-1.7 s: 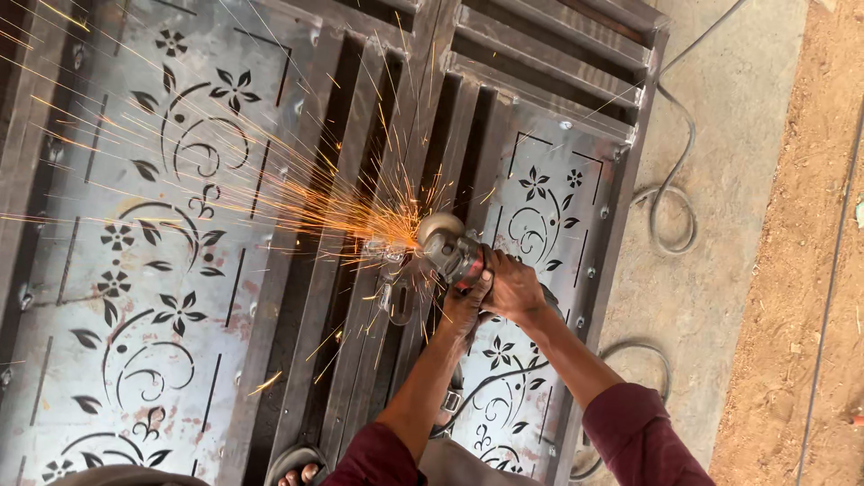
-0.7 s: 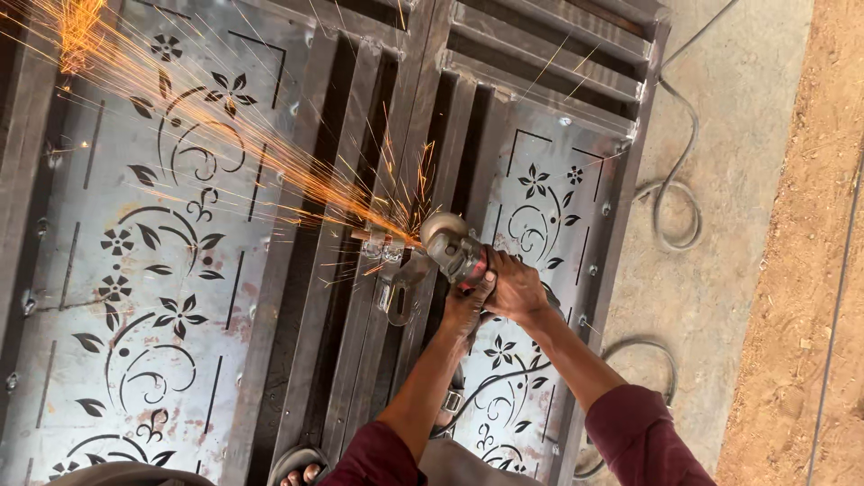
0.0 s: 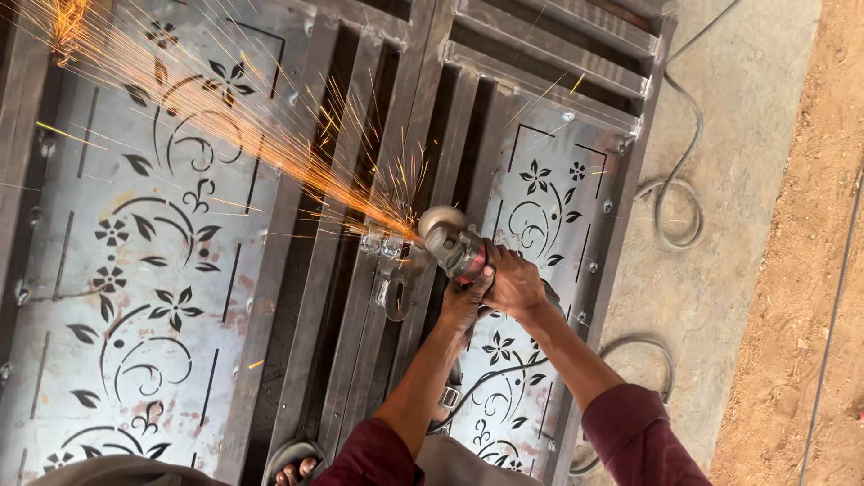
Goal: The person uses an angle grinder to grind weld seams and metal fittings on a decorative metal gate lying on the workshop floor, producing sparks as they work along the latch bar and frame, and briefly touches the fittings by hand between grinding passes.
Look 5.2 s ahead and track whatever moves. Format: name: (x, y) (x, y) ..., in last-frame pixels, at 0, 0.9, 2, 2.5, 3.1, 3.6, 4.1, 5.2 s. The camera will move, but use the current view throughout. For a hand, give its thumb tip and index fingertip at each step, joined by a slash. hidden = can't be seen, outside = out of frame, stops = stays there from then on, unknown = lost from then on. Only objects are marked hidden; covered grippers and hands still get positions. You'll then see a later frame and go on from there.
red and black angle grinder: (467, 261) (509, 291) (516, 310) (507, 299) (539, 284) (570, 346) (427, 354) (419, 339)
left hand: (493, 264)/(478, 255) (523, 294)/(529, 315) (516, 301)/(517, 337) (503, 284)/(510, 314) (454, 341)/(465, 364) (406, 287)/(426, 295) (452, 357)/(447, 356) (437, 339)/(442, 331)
right hand: (473, 283)/(481, 233) (522, 304)/(530, 287) (543, 322)/(542, 294) (526, 310)/(526, 281) (520, 284)/(542, 270) (551, 351)/(583, 341) (426, 386)/(451, 346) (427, 359)/(442, 320)

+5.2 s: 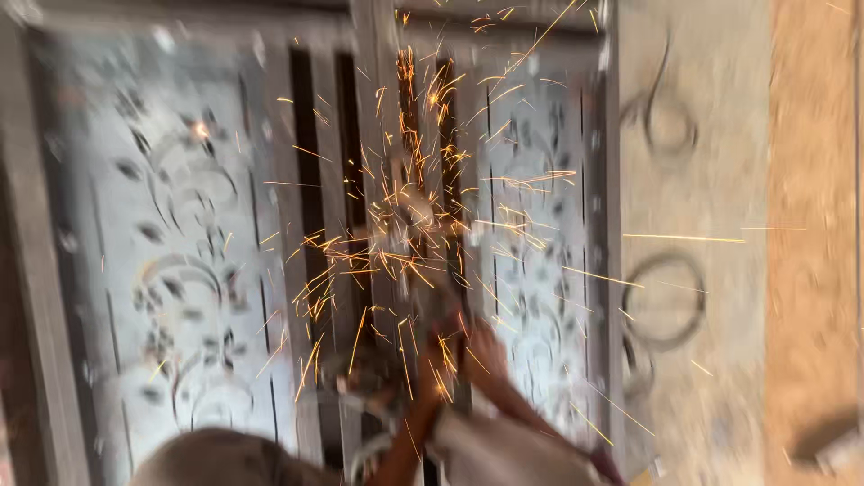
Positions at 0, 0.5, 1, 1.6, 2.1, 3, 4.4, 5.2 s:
red and black angle grinder: (445, 313) (442, 306) (484, 321) (384, 333) (395, 302) (389, 322) (506, 290) (501, 289)
left hand: (461, 309)/(464, 301) (466, 304)/(463, 314) (505, 337)/(493, 317) (411, 336)/(398, 332) (417, 321)/(403, 326) (418, 329)/(401, 320) (535, 282)/(519, 290) (528, 286)/(507, 288)
right hand: (457, 330)/(462, 290) (456, 328)/(464, 282) (490, 338)/(499, 315) (376, 345)/(409, 313) (371, 330)/(409, 313) (354, 341)/(410, 309) (503, 323)/(526, 281) (496, 306)/(512, 280)

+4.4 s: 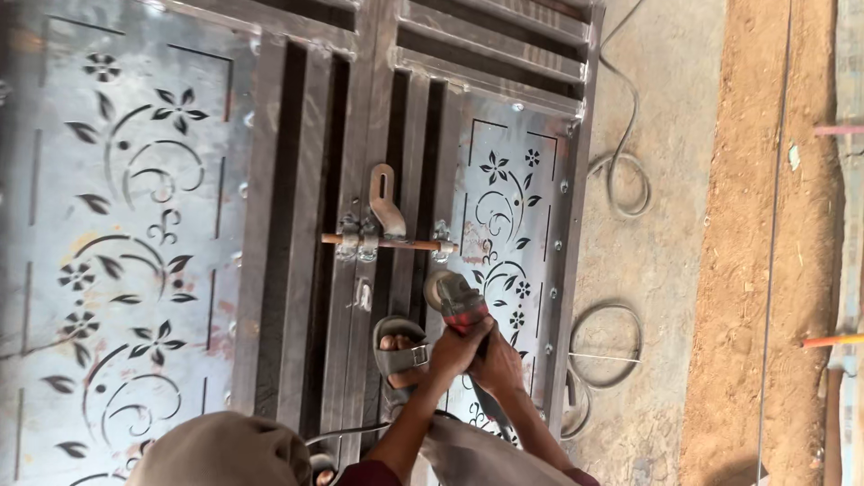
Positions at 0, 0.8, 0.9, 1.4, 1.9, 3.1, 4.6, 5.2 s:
red and black angle grinder: (466, 319) (461, 317) (462, 319) (474, 312) (487, 276) (460, 239) (475, 239) (486, 253)
left hand: (494, 314)/(478, 320) (488, 317)/(466, 317) (486, 320)/(461, 319) (502, 307)/(474, 328) (510, 277)/(497, 281) (482, 233)/(471, 234) (500, 233)/(493, 230) (516, 248)/(502, 247)
right hand: (459, 351)/(486, 312) (454, 333)/(473, 310) (454, 334)/(471, 310) (465, 327)/(484, 303) (484, 294)/(505, 255) (465, 259)/(472, 209) (486, 263)/(489, 215) (494, 280)/(499, 232)

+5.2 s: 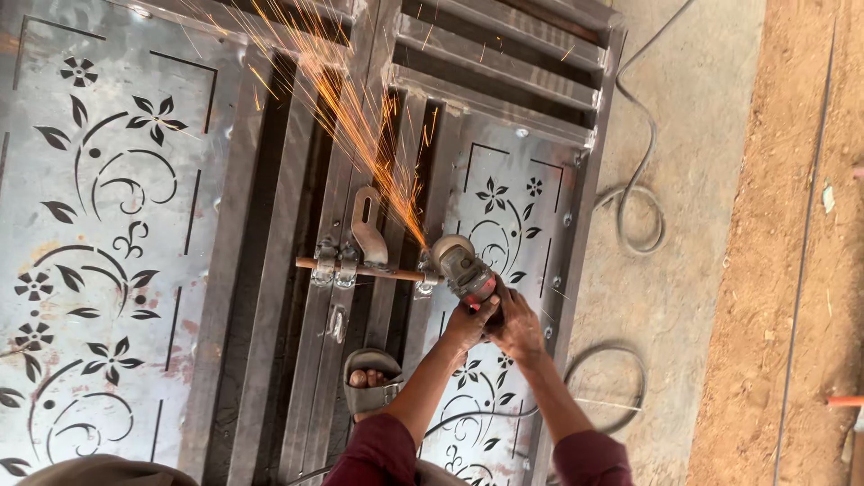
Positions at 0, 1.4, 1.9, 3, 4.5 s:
red and black angle grinder: (478, 286) (457, 329) (427, 320) (424, 295) (391, 283)
left hand: (508, 286)/(496, 280) (485, 334)/(457, 347) (443, 322)/(432, 325) (440, 300)/(427, 307) (399, 293)/(398, 300)
right hand: (485, 314)/(494, 264) (469, 348)/(479, 319) (450, 338)/(452, 297) (428, 312)/(440, 280) (414, 301)/(413, 264)

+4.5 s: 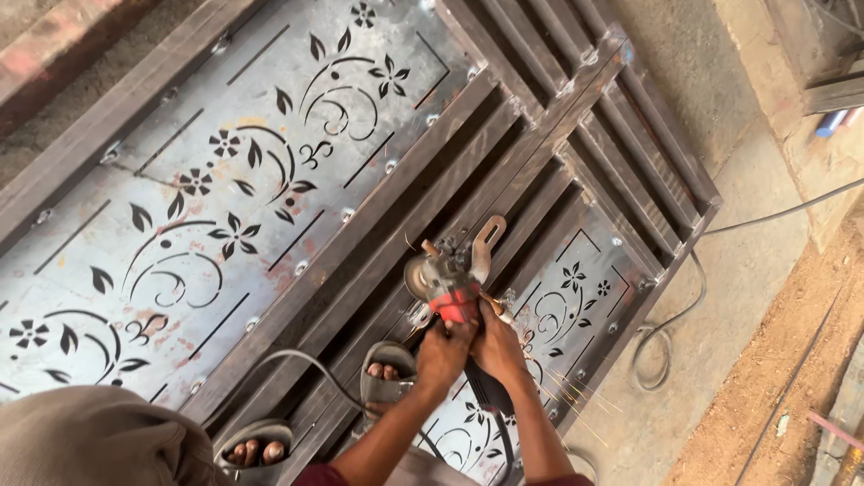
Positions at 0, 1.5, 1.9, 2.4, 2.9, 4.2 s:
red and black angle grinder: (459, 308) (447, 310) (464, 324) (461, 319) (554, 402) (538, 328)
metal sliding latch bolt with slotted hasp: (479, 263) (479, 263) (479, 263) (479, 263) (481, 275) (509, 287)
left hand: (472, 320)/(456, 324) (461, 319)/(447, 332) (483, 330)/(462, 343) (479, 327)/(456, 337) (495, 220)/(485, 219) (551, 371)/(544, 359)
right hand: (468, 332)/(479, 302) (467, 342)/(473, 302) (481, 352)/(488, 317) (476, 346)/(478, 318) (553, 397)/(561, 392) (517, 356)/(558, 325)

